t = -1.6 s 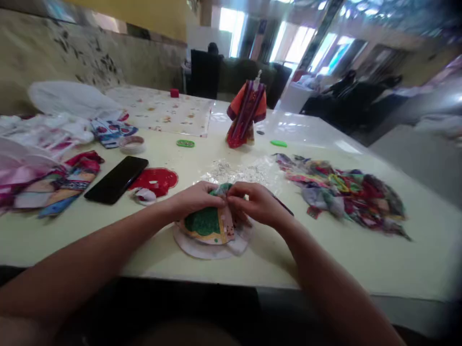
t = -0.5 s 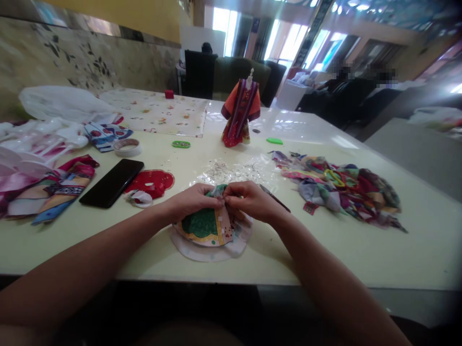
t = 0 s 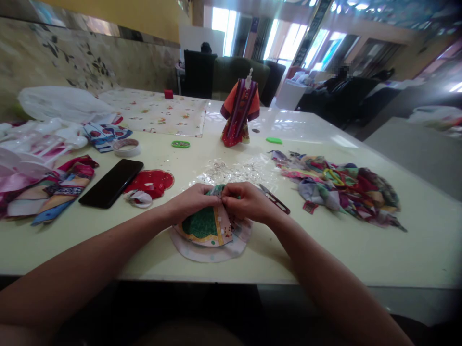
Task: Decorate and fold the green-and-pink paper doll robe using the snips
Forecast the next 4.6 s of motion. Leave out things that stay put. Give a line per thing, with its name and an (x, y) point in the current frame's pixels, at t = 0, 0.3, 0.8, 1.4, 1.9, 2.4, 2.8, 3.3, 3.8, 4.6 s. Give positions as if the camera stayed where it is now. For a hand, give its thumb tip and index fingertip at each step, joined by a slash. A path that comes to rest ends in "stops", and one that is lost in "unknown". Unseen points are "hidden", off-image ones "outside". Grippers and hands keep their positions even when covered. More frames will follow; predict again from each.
right hand: (227, 201)/(226, 205) (227, 201)/(225, 206) (226, 202)/(224, 206) (225, 202)/(224, 205) (224, 202)/(224, 203) (223, 201)/(224, 203) (223, 199)/(226, 200) (222, 199)/(225, 200) (225, 198)/(226, 199) (224, 190)/(229, 198)

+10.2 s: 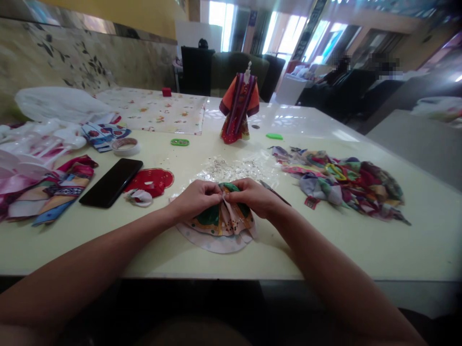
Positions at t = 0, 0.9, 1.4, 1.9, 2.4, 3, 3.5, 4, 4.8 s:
green-and-pink doll robe: (219, 215) (219, 215) (220, 214) (225, 214) (227, 216) (223, 207) stops
left hand: (223, 198)/(221, 202) (224, 197)/(220, 202) (216, 193)/(214, 196) (221, 213)/(222, 208) (221, 208)/(226, 213) (234, 203)/(227, 209) (232, 200)/(226, 204) stops
right hand: (225, 201)/(226, 199) (228, 202)/(228, 201) (231, 200)/(231, 198) (236, 193)/(234, 186) (236, 211)/(240, 208) (232, 198)/(233, 197) (230, 200)/(229, 197) stops

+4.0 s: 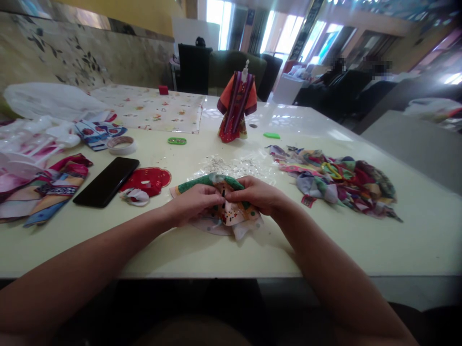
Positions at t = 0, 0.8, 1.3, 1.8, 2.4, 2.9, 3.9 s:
left hand: (229, 201)/(223, 204) (228, 198)/(221, 202) (227, 200)/(220, 203) (225, 200)/(216, 202) (224, 202)/(219, 201) (218, 198)/(215, 197) (230, 215)/(229, 218)

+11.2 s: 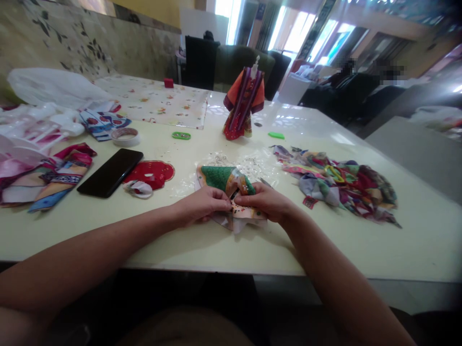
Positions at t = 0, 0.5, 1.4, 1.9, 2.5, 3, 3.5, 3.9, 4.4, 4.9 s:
right hand: (234, 201)/(236, 203) (233, 204)/(234, 206) (230, 210)/(233, 210) (231, 210)/(234, 211) (232, 209)/(235, 208) (232, 209)/(233, 209) (232, 209)/(235, 208) (230, 205)/(233, 205) (231, 209)/(232, 209) (231, 204)/(233, 205)

